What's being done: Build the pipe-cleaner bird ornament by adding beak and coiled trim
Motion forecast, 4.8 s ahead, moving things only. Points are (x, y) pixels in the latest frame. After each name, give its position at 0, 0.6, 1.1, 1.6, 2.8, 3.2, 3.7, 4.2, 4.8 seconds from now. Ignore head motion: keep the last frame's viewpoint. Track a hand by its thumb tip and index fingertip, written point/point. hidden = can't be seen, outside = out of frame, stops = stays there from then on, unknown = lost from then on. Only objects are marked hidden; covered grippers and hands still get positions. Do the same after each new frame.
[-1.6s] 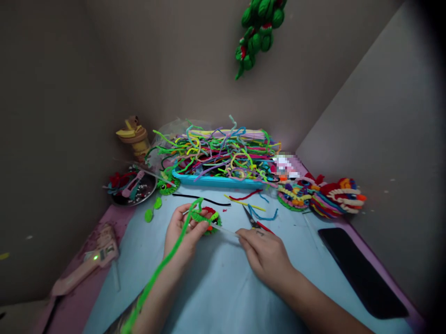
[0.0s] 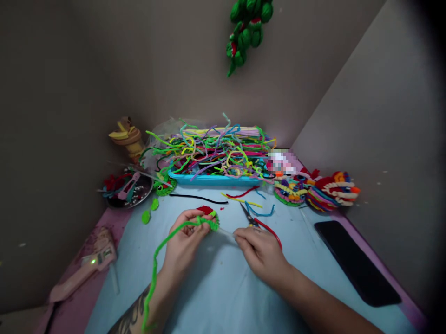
green pipe cleaner: (167, 239) (184, 249) (222, 239) (229, 225) (225, 204) (231, 233) (211, 210) (208, 215) (209, 218)
left hand: (209, 222)/(201, 214) (211, 226)/(207, 219) (203, 220)/(201, 212) (207, 222)/(205, 218) (212, 227)/(211, 222) (215, 231)/(215, 228) (212, 226)/(213, 216) (216, 231)/(220, 220) (215, 233)/(218, 228)
right hand: (238, 238)/(232, 240) (242, 235)/(234, 237) (242, 234)/(234, 235) (241, 236)/(229, 234) (241, 235)/(232, 234) (241, 232)/(235, 232) stops

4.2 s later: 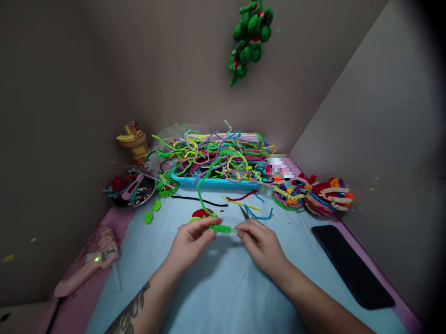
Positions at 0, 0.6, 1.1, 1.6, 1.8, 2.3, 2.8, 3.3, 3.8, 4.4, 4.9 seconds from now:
green pipe cleaner: (209, 215) (210, 218) (230, 231) (221, 229) (225, 228) (228, 232) (230, 210) (223, 169) (226, 173) (228, 175) (230, 173)
translucent glue stick: (233, 230) (234, 231) (237, 236) (235, 234) (238, 233) (240, 235) (238, 217) (236, 199) (234, 179) (226, 172) (221, 166)
left hand: (217, 230)/(220, 221) (216, 233)/(219, 229) (219, 236)/(223, 233) (222, 237)/(221, 224) (222, 238)/(223, 223) (215, 235)/(221, 233) (222, 213)/(222, 221) (221, 167)/(220, 163) (229, 176)/(226, 170) (229, 176)/(224, 177) (227, 177)/(227, 183)
right hand: (241, 231)/(235, 233) (243, 232)/(235, 231) (244, 236)/(236, 237) (237, 238)/(230, 231) (240, 235)/(232, 232) (242, 237)/(237, 236) (242, 216)/(234, 214) (237, 177)/(232, 175) (231, 174)/(238, 195) (229, 176)/(228, 178) (233, 176)/(231, 173)

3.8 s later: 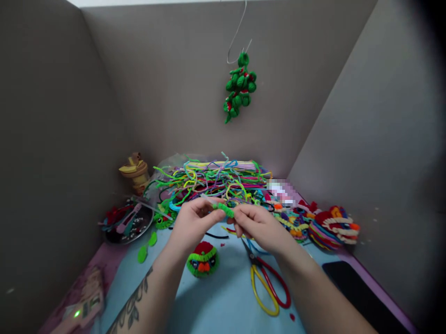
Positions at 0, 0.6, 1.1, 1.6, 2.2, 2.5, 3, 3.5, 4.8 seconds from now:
green pipe cleaner: (224, 209) (227, 210) (229, 207) (230, 209) (226, 210) (222, 218) (226, 209) stops
translucent glue stick: (233, 215) (225, 207) (220, 201) (223, 204) (216, 200) (215, 201) (218, 198) (221, 195) (247, 243)
left hand: (227, 213)/(225, 205) (227, 212)/(223, 212) (226, 213)/(226, 218) (228, 208)/(226, 220) (223, 204)/(224, 216) (221, 205)/(223, 215) (221, 201)/(223, 210) (236, 214)/(227, 211) (223, 208)/(220, 210)
right hand: (230, 210)/(238, 232) (227, 213)/(227, 212) (232, 211)/(230, 207) (238, 211)/(233, 215) (233, 215)/(228, 221) (230, 220)/(222, 220) (228, 214)/(226, 209) (234, 210)/(231, 202) (227, 213)/(230, 207)

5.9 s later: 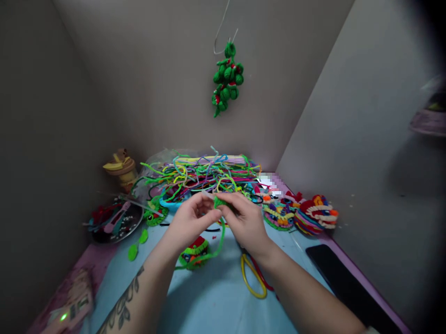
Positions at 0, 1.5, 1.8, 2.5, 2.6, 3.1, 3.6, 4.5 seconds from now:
translucent glue stick: hidden (241, 241) (242, 236) (244, 245) (246, 245) (236, 242) (212, 192) (240, 238)
left hand: (222, 210)/(218, 205) (216, 204)/(216, 199) (216, 204)/(215, 201) (216, 205)/(209, 204) (216, 205)/(210, 203) (216, 204)/(217, 203) (218, 205)/(216, 198) (216, 205)/(214, 203)
right hand: (222, 206)/(214, 197) (223, 196)/(220, 199) (217, 209)/(221, 199) (221, 204)/(220, 205) (221, 204)/(219, 205) (219, 205)/(217, 205) (222, 205)/(218, 201) (215, 212)/(220, 205)

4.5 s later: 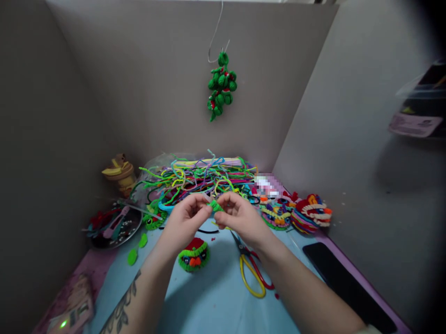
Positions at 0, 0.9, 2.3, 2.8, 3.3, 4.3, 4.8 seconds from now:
translucent glue stick: (236, 238) hidden (197, 198) (217, 217) (240, 239) (238, 232) (215, 195)
right hand: (212, 213)/(217, 207) (210, 218)/(209, 217) (215, 210)/(218, 212) (217, 212)/(214, 214) (215, 209)/(216, 224) (216, 208)/(218, 204) (219, 204)/(222, 203)

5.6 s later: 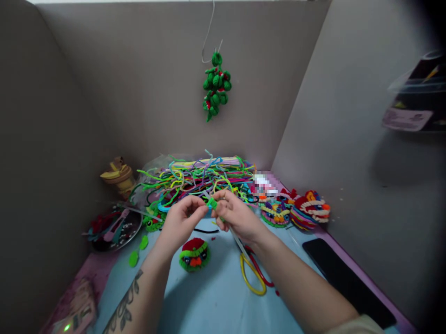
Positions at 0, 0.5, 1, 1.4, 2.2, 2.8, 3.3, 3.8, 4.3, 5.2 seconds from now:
green pipe cleaner: (213, 204) (211, 207) (219, 213) (212, 206) (210, 206) (212, 211) (214, 210) (199, 201) (207, 203) (212, 211)
translucent glue stick: (237, 240) (241, 244) (239, 245) (235, 237) (202, 200) (213, 205) (219, 205) (219, 202) (224, 205) (237, 240)
left hand: (208, 207)/(205, 210) (208, 211)/(207, 210) (208, 209)/(204, 208) (209, 212)/(207, 211) (206, 209)/(205, 198) (206, 212)/(212, 211) (202, 211)/(209, 210) (188, 202)/(190, 200) (194, 203)/(195, 200) (203, 207)/(204, 200)
right hand: (213, 204)/(214, 202) (214, 203)/(217, 210) (217, 199)/(214, 206) (212, 203)/(216, 210) (215, 210)/(214, 206) (219, 211)/(213, 211) (230, 199)/(223, 201) (242, 190)/(235, 192) (221, 204)/(218, 191) (214, 208)/(214, 212)

